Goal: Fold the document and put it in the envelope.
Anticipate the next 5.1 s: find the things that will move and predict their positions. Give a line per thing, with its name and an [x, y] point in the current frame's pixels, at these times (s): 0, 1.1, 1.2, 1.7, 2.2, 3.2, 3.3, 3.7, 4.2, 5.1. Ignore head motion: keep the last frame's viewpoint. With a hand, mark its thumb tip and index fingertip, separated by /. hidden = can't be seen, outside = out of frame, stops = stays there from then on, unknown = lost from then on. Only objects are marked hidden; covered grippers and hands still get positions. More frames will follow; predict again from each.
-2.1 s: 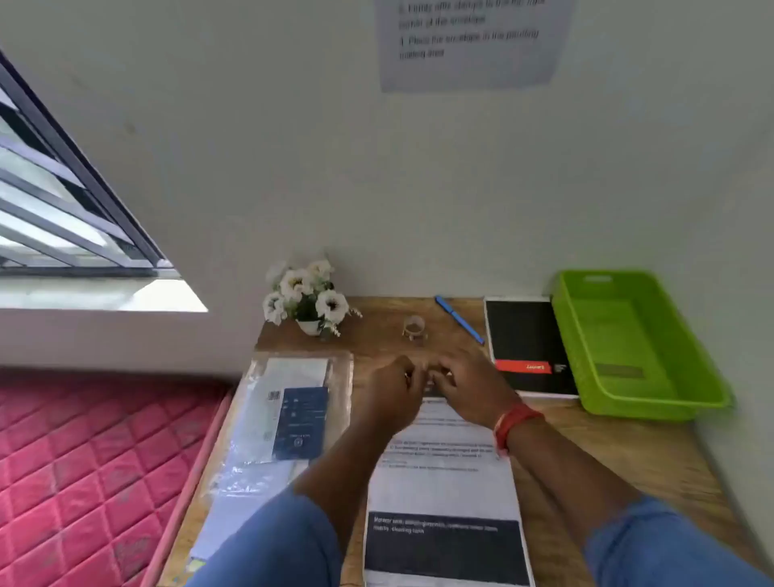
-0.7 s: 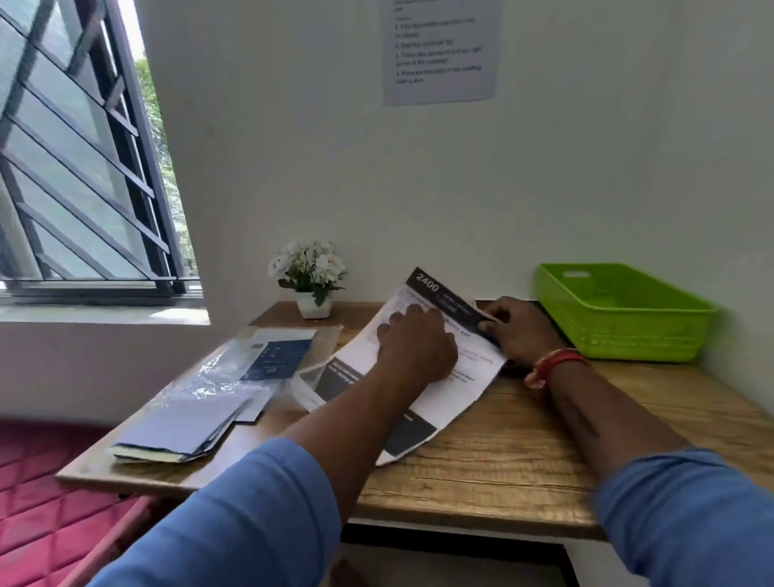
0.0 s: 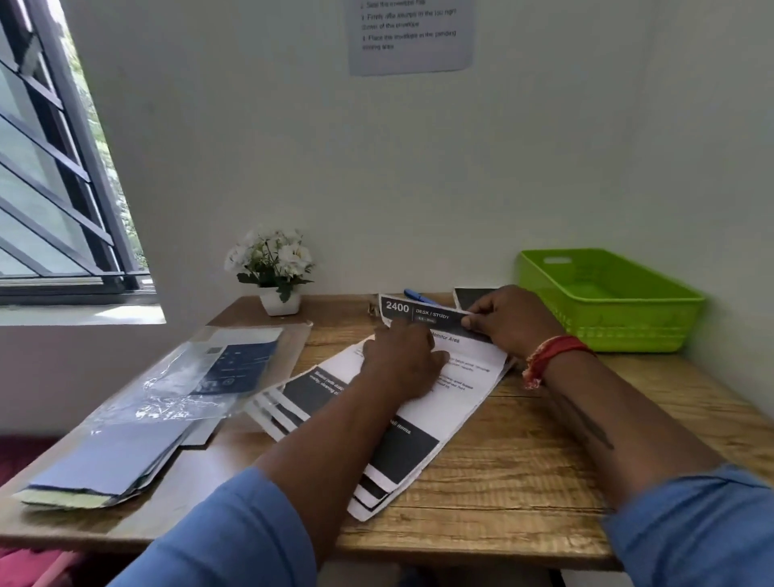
printed document sheet: [441, 363] [423, 376] [423, 378] [423, 383] [425, 384] stops
stack of printed sheets: [389, 466] [395, 431] stops
left hand: [446, 350]/[431, 344] [423, 335]/[428, 319] [423, 341]/[434, 327] [432, 343]/[440, 329] [436, 343]/[438, 329] stops
right hand: [463, 321]/[465, 324] [442, 352]/[439, 347] [439, 353]/[440, 346] [444, 345]/[452, 340] [447, 355]/[457, 352] [460, 383]/[466, 372] [461, 385]/[466, 373] [465, 391]/[468, 381] [455, 355]/[453, 352] [452, 327]/[437, 324]

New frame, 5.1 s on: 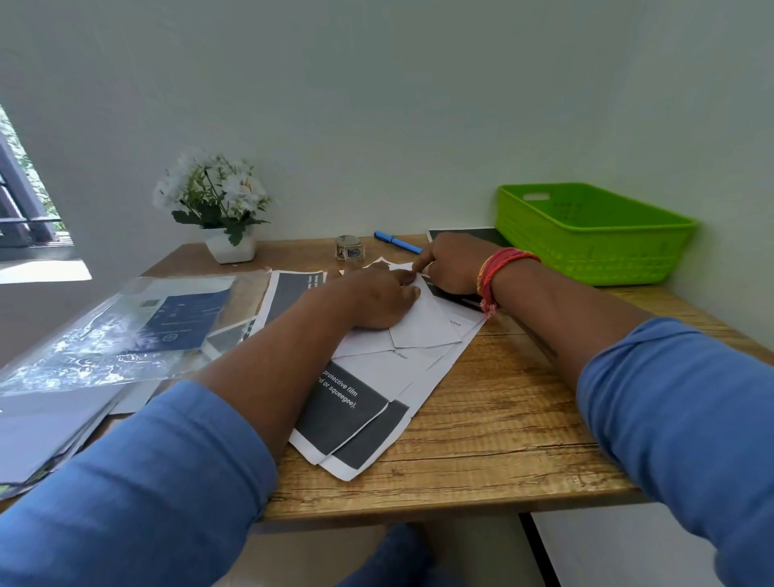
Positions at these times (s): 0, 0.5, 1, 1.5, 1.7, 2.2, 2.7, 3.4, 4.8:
printed document sheet: [408, 329] [406, 330] [409, 302] [406, 303] [395, 307] [381, 309] [380, 317] [389, 313] [388, 316]
left hand: [416, 285]/[409, 272] [416, 284]/[412, 271] [398, 272]/[399, 270] [395, 260]/[395, 280] [387, 224]/[393, 268] [377, 273]/[372, 239] [386, 283]/[389, 271] [390, 280]/[399, 274] [392, 282]/[396, 272]
right hand: [432, 267]/[414, 265] [420, 252]/[417, 258] [423, 228]/[422, 228] [411, 225]/[420, 232] [402, 252]/[400, 252] [395, 283]/[391, 278] [394, 281]/[393, 278] [400, 281]/[404, 278] [415, 318]/[423, 309]

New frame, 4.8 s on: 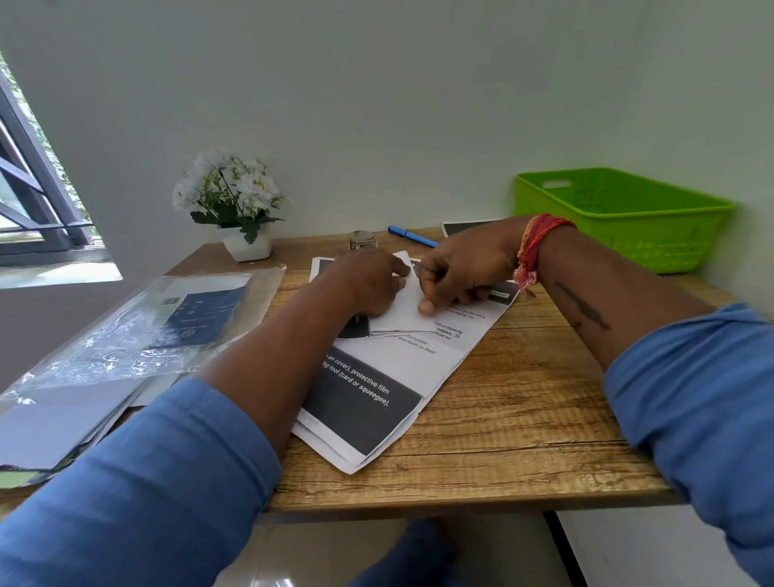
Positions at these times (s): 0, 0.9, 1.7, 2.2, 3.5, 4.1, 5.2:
printed document sheet: [400, 310] [403, 309] [415, 315] [417, 305] [392, 292] [389, 303] [392, 313]
left hand: [404, 275]/[409, 266] [404, 274]/[406, 265] [422, 280]/[415, 271] [402, 274]/[397, 276] [367, 260]/[367, 241] [374, 268]/[375, 258] [384, 278]/[406, 266]
right hand: [426, 311]/[435, 302] [421, 264]/[412, 261] [419, 254]/[419, 244] [416, 250]/[433, 221] [397, 276]/[402, 273] [397, 277]/[404, 273] [403, 301]/[422, 294]

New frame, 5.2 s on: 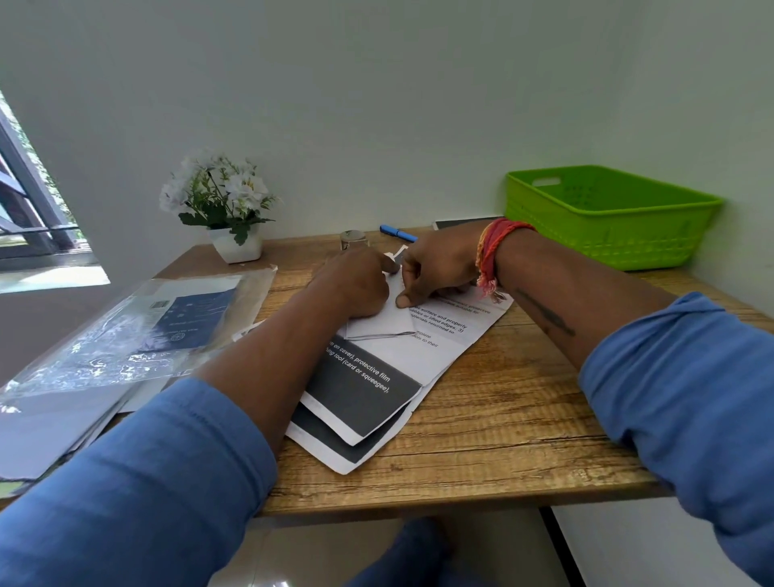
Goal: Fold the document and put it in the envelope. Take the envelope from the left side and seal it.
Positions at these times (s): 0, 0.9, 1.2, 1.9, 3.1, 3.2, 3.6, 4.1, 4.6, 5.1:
printed document sheet: [385, 312] [388, 309] [387, 308] [387, 308] [385, 308] [384, 307] [377, 304] [365, 311] [350, 320] [350, 320]
white envelope: [51, 424] [51, 424] [51, 424] [51, 424] [51, 424] [51, 424] [51, 424] [51, 424] [51, 424] [5, 431]
left hand: [376, 278]/[398, 265] [377, 275]/[390, 265] [378, 272]/[390, 263] [382, 271]/[389, 265] [380, 272]/[388, 264] [380, 271]/[390, 264] [369, 255]/[378, 252] [226, 290]/[249, 283] outside/[0, 416] outside
right hand: [396, 300]/[415, 293] [417, 286]/[406, 282] [423, 267]/[397, 277] [415, 262]/[390, 251] [408, 320]/[388, 263] [409, 326]/[386, 265] [385, 266]/[389, 268] [269, 309]/[266, 312] outside/[11, 456] outside

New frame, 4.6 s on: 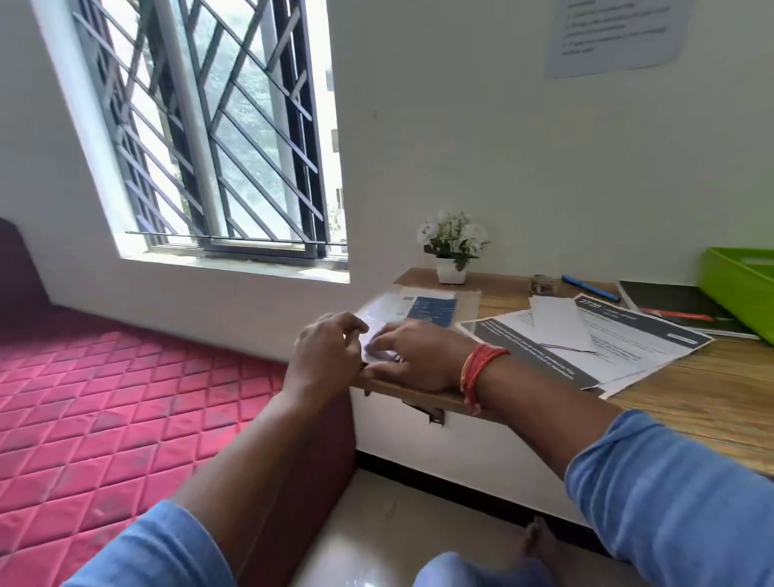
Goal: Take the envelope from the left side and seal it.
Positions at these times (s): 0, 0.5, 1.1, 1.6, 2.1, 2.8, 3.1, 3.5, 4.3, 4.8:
printed document sheet: [558, 323] [558, 323] [558, 323] [558, 323] [558, 323] [558, 323] [558, 323] [558, 323] [582, 309] [603, 299]
white envelope: [377, 345] [363, 340] [352, 341] [360, 336] [386, 289] [413, 272] [468, 301] [469, 316] stops
left hand: [356, 334]/[369, 331] [342, 337]/[357, 329] [323, 353]/[329, 324] [370, 333]/[339, 301] [338, 192]/[356, 175] [521, 239]/[513, 195] [571, 319]/[549, 263] [592, 336]/[586, 273] [593, 333]/[577, 287] [594, 338]/[574, 320]
right hand: [367, 366]/[369, 352] [362, 359]/[365, 355] [344, 372]/[360, 356] [350, 295]/[363, 307] [379, 187]/[377, 133] [516, 243]/[519, 228] [555, 292]/[551, 292] [565, 293]/[565, 296] [582, 281]/[570, 269] [587, 300]/[598, 262]

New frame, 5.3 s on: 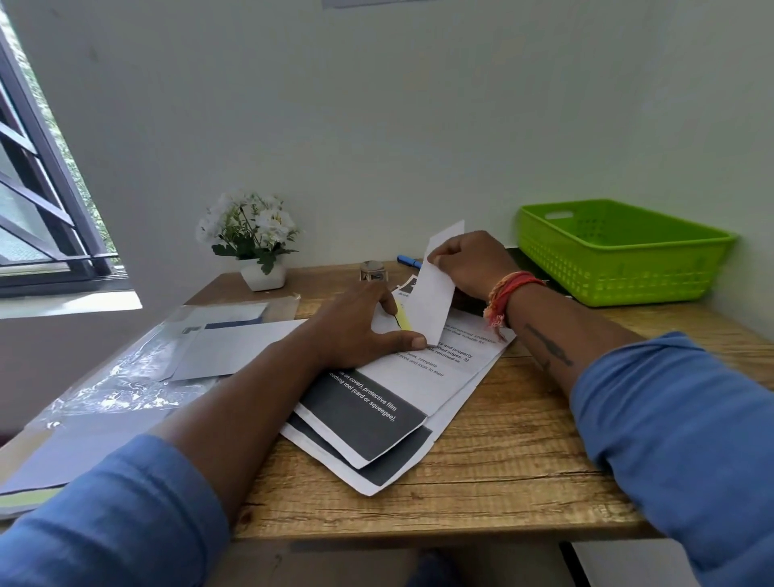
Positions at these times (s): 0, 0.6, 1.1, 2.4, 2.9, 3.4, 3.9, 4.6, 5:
printed document sheet: [433, 288] [431, 285] [440, 257] [397, 307] [398, 299] [400, 296] [396, 309] [395, 310] hidden
white envelope: [281, 340] [279, 340] [278, 339] [268, 344] [259, 350] [262, 344] [266, 337] [273, 337] [277, 331]
left hand: [426, 341]/[393, 315] [421, 339]/[396, 320] [425, 340]/[390, 314] [414, 334]/[402, 275] [413, 333]/[392, 272] [406, 332]/[389, 271] [405, 329]/[392, 266] [407, 328]/[391, 264] [415, 321]/[397, 258]
right hand: [442, 256]/[431, 258] [431, 277]/[422, 275] [440, 258]/[434, 246] [403, 286]/[401, 290] [413, 301]/[419, 292] [405, 300]/[406, 298] [409, 296]/[410, 302] [393, 290]/[393, 299] [417, 281]/[420, 288]

